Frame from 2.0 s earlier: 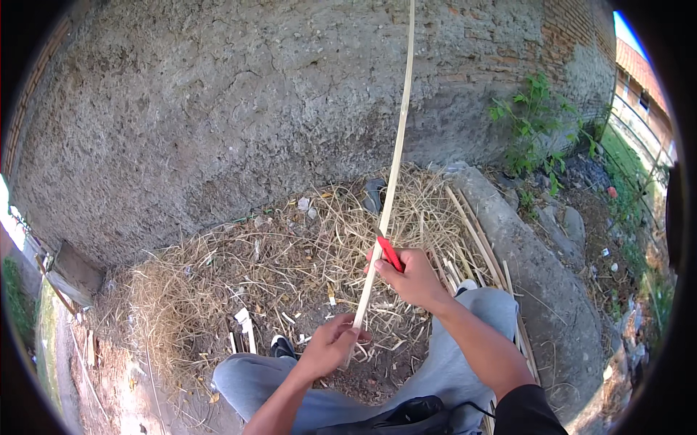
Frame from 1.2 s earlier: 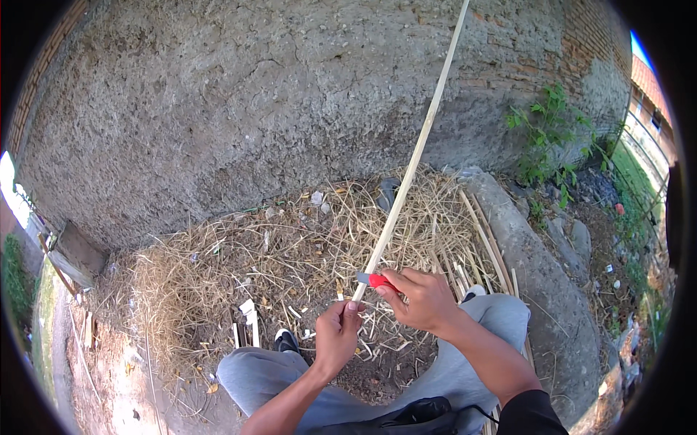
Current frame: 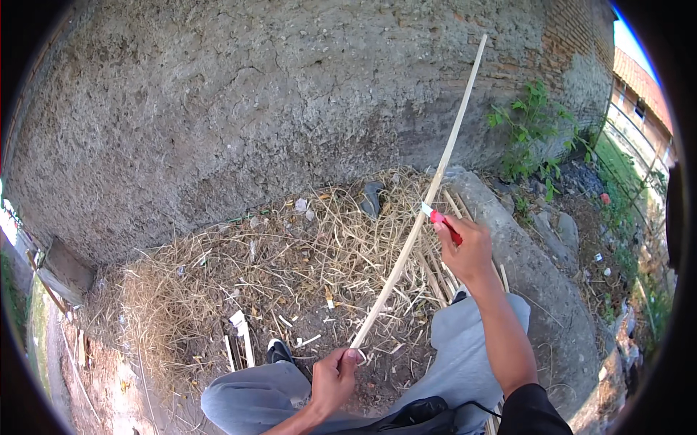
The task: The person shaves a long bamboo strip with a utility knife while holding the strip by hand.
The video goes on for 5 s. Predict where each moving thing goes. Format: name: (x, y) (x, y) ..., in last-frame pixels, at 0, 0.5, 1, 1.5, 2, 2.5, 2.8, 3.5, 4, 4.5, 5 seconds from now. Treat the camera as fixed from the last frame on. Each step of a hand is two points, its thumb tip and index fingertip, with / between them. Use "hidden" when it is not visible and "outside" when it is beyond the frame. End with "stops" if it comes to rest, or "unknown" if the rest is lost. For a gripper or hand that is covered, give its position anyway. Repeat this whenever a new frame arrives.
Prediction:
long bamboo strip: (429, 200) (397, 200) (417, 230) (417, 226) (405, 223) (413, 244) (368, 248) (489, 178) (409, 212) (385, 221) (388, 224)
red utility knife: (448, 227) (394, 286) (437, 236) (437, 233) (443, 229) (434, 257) (422, 248) (494, 197) (462, 214) (448, 226) (446, 231)
left hand: (353, 350)/(356, 359) (339, 359)/(344, 366) (339, 380)/(338, 385) (335, 376)/(339, 382) (326, 370)/(333, 382) (294, 347)/(286, 351) (240, 282)/(234, 276) (320, 261)/(299, 231) (303, 264)/(299, 257) (263, 267)/(262, 260) (261, 270)/(260, 266)
right hand: (440, 224)/(444, 217) (387, 292)/(393, 278) (430, 237)/(435, 230) (430, 235)/(436, 227) (436, 228)/(431, 234) (423, 256)/(426, 235) (417, 248)/(406, 232) (512, 170)/(496, 164) (486, 183)/(465, 172) (445, 195)/(439, 197) (441, 199)/(433, 205)

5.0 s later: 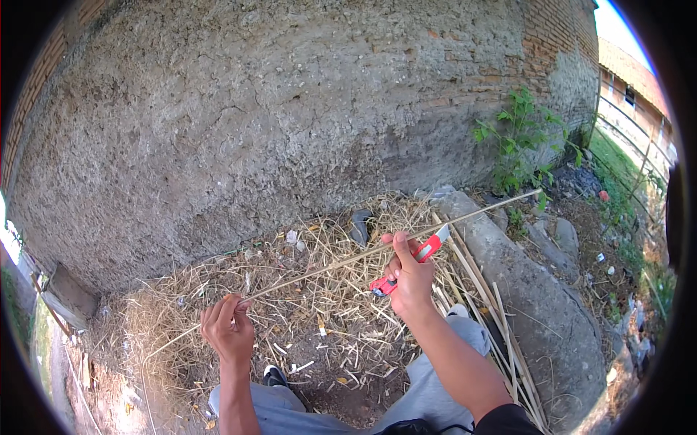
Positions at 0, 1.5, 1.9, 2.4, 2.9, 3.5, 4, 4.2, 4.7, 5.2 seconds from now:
long bamboo strip: (351, 261) (330, 292) (325, 306) (338, 302) (340, 313) (334, 321) (330, 342) (332, 342) (329, 355) (326, 357)
red utility knife: (409, 264) (372, 280) (350, 303) (377, 279) (371, 286) (378, 268) (369, 295) (369, 300) (374, 299) (368, 297)
left hand: (240, 304)/(239, 300) (303, 327)/(302, 313) (310, 354)/(302, 336) (326, 338)/(337, 340) (336, 356)/(332, 349) (329, 331)/(345, 338) (329, 350)/(338, 363) (331, 349)/(338, 363) (330, 361)/(336, 374) (327, 360)/(332, 373)
right hand: (402, 234)/(396, 239) (358, 256)/(354, 264) (329, 288)/(326, 297) (349, 267)/(352, 277) (348, 276)/(342, 278) (377, 272)/(384, 272) (367, 300)/(375, 301) (363, 301)/(372, 302) (370, 301)/(375, 303) (364, 299)/(369, 302)

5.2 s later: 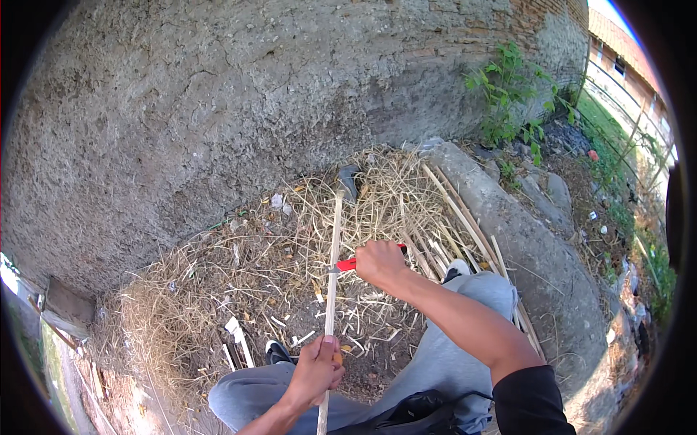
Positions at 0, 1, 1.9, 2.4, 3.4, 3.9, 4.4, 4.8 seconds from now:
long bamboo strip: (329, 332) (345, 360) (331, 369) (325, 332) (327, 312) (329, 322) (338, 345) (328, 351)
red utility knife: (367, 259) (404, 231) (455, 206) (376, 252) (368, 269) (370, 266) (389, 248) (407, 229)
left hand: (331, 335)/(338, 349) (344, 369)/(349, 383) (333, 381)/(337, 391) (322, 339)/(335, 353) (323, 315)/(333, 322) (328, 325)/(337, 335) (336, 353)/(342, 362) (324, 360)/(331, 371)
right hand: (363, 261)/(368, 264) (398, 231)/(400, 235) (449, 205)/(452, 203) (370, 257)/(375, 252) (362, 275)/(364, 273) (365, 269)/(369, 271) (383, 248)/(385, 250) (406, 232)/(410, 231)

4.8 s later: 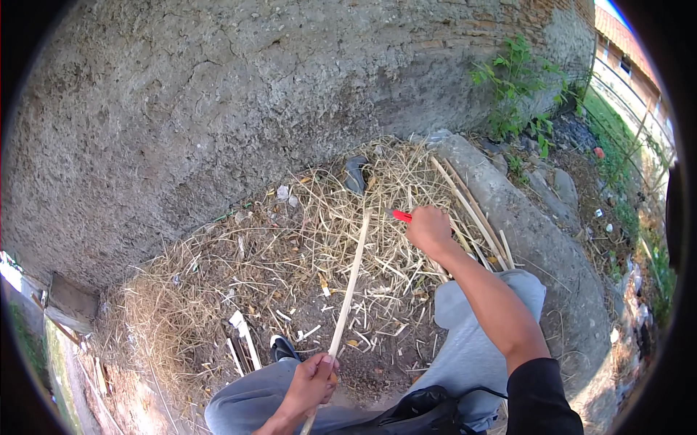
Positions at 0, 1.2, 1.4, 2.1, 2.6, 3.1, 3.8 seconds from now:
long bamboo strip: (334, 348) (342, 330) (344, 336) (339, 344) (337, 330) (346, 341) (347, 357)
red utility knife: (415, 222) (384, 260) (388, 251) (407, 239) (384, 267) (391, 255) (412, 244)
left hand: (331, 357)/(337, 368) (342, 340)/(345, 344) (345, 348)/(345, 353) (333, 358)/(337, 363) (336, 341)/(337, 342) (347, 354)/(346, 355) (345, 369)/(350, 372)
right hand: (414, 224)/(419, 224) (378, 260)/(382, 263) (383, 252)/(386, 256) (394, 243)/(401, 247) (380, 273)/(383, 272) (388, 254)/(391, 257) (407, 242)/(408, 245)

